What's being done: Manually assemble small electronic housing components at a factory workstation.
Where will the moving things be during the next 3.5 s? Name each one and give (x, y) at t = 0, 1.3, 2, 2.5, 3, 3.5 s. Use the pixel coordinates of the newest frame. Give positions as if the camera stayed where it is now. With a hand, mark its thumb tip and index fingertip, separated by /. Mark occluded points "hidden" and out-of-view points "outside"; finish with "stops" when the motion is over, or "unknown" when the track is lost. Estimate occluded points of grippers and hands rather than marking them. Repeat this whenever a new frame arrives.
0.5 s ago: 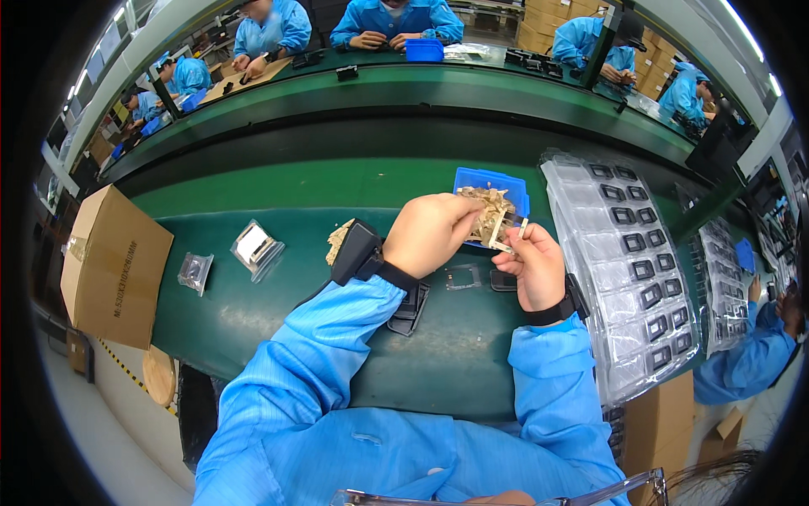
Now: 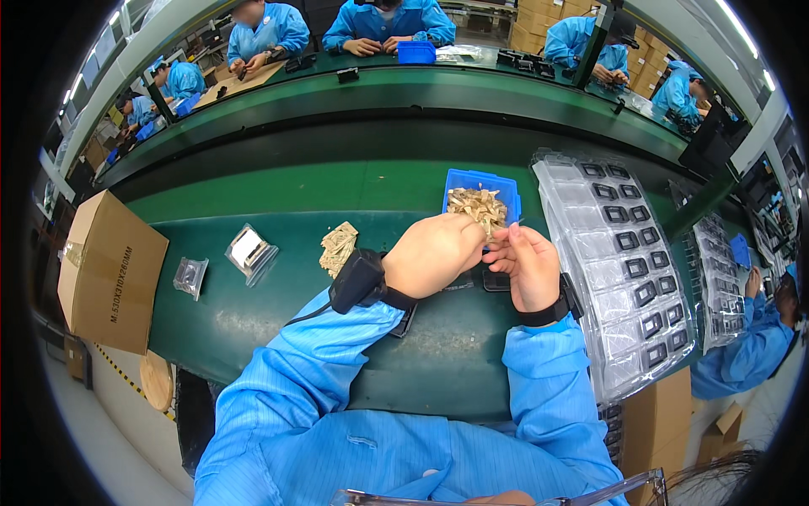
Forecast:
thin black adhesive gasket with tan backing: (501, 235) (490, 233) (495, 243) (597, 243) (508, 372) (473, 401)
flat dark rectangular housing cover: (498, 280) (498, 280) (498, 280) (514, 280) (479, 366) (473, 368)
left hand: (476, 253)/(478, 241) (482, 233)/(482, 236) (467, 223)/(468, 221) (493, 290)/(496, 277) (458, 390)/(464, 376) (452, 416)/(465, 406)
right hand: (505, 232)/(497, 237) (488, 245)/(491, 235) (507, 236)/(508, 237) (621, 241)/(599, 233) (504, 385)/(508, 373) (480, 419)/(481, 389)

